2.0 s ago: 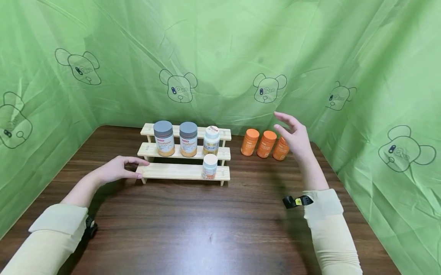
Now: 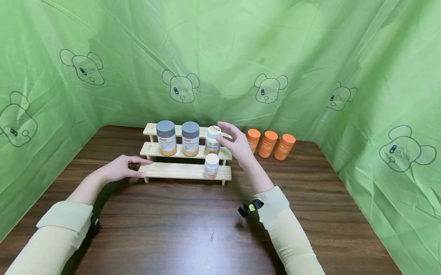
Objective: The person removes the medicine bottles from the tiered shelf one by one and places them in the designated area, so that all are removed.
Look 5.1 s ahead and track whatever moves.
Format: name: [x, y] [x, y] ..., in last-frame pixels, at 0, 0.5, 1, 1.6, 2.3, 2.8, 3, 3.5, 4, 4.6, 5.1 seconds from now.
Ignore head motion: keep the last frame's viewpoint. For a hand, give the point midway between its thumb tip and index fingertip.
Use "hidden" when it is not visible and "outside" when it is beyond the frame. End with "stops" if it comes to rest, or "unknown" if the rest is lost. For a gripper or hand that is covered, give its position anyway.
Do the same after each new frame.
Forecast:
white bottle with yellow label: [213, 141] [213, 141] [215, 139] [224, 138] [238, 143] [247, 149] [249, 152] [250, 156] stops
right hand: [216, 130] [211, 130] [214, 129] [224, 127] [239, 131] [250, 138] [251, 142] [253, 148] [253, 148] [254, 147] [256, 139]

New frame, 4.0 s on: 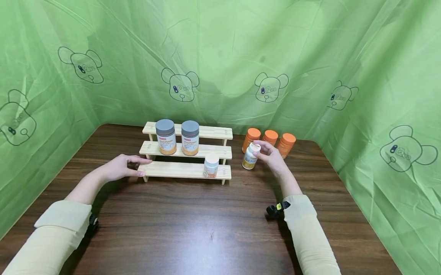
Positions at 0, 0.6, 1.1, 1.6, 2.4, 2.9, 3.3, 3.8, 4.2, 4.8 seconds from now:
right hand: [253, 147] [254, 146] [256, 138] [248, 126] [218, 122] [200, 126] [192, 129] [187, 127] [186, 127] [192, 123]

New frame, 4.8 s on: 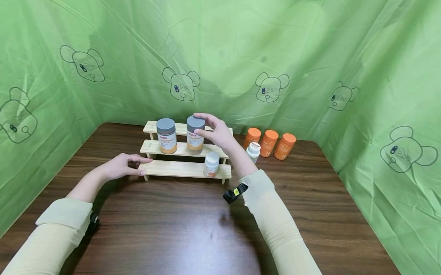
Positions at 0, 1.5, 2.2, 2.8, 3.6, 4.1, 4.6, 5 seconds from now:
gray-lidded supplement jar: [196, 133] [235, 125] [264, 131] [278, 145] [272, 154] [270, 158] stops
right hand: [193, 122] [237, 111] [268, 119] [283, 136] [276, 147] stops

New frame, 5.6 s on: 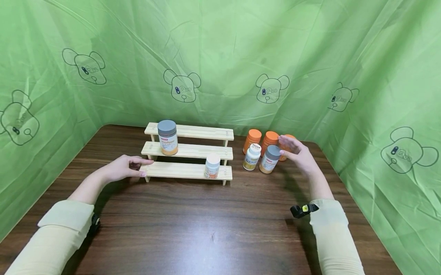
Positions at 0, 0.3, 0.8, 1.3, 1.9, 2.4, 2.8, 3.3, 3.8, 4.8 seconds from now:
right hand: [281, 143] [280, 139] [276, 131] [263, 127] [242, 128] [220, 128] [201, 130] [184, 127] [176, 126] [166, 126]

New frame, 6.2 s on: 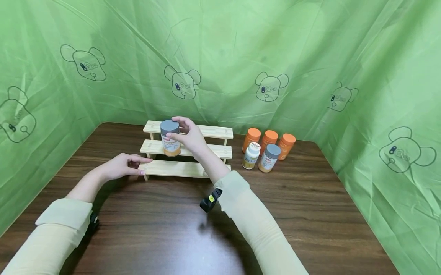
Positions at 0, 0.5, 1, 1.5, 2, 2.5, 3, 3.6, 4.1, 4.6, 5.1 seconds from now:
gray-lidded supplement jar: [171, 137] [176, 136] [179, 131] [186, 126] [199, 122] [217, 121] [236, 123] [257, 127] [277, 133] [295, 140] [301, 149]
right hand: [167, 125] [171, 123] [176, 117] [184, 111] [200, 106] [219, 106] [240, 108] [263, 113] [285, 121] [304, 130] [311, 141]

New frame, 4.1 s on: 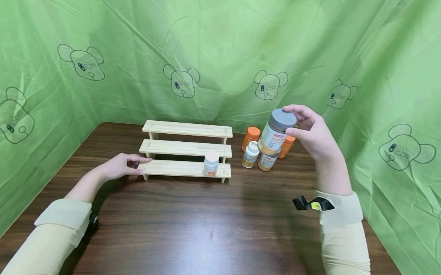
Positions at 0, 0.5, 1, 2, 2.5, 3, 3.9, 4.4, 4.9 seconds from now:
gray-lidded supplement jar: [276, 132] [294, 138] [300, 148] [291, 158] [287, 159] stops
right hand: [284, 120] [303, 129] [310, 139] [298, 151] [293, 153] [293, 152] [301, 142] [298, 137] [286, 135]

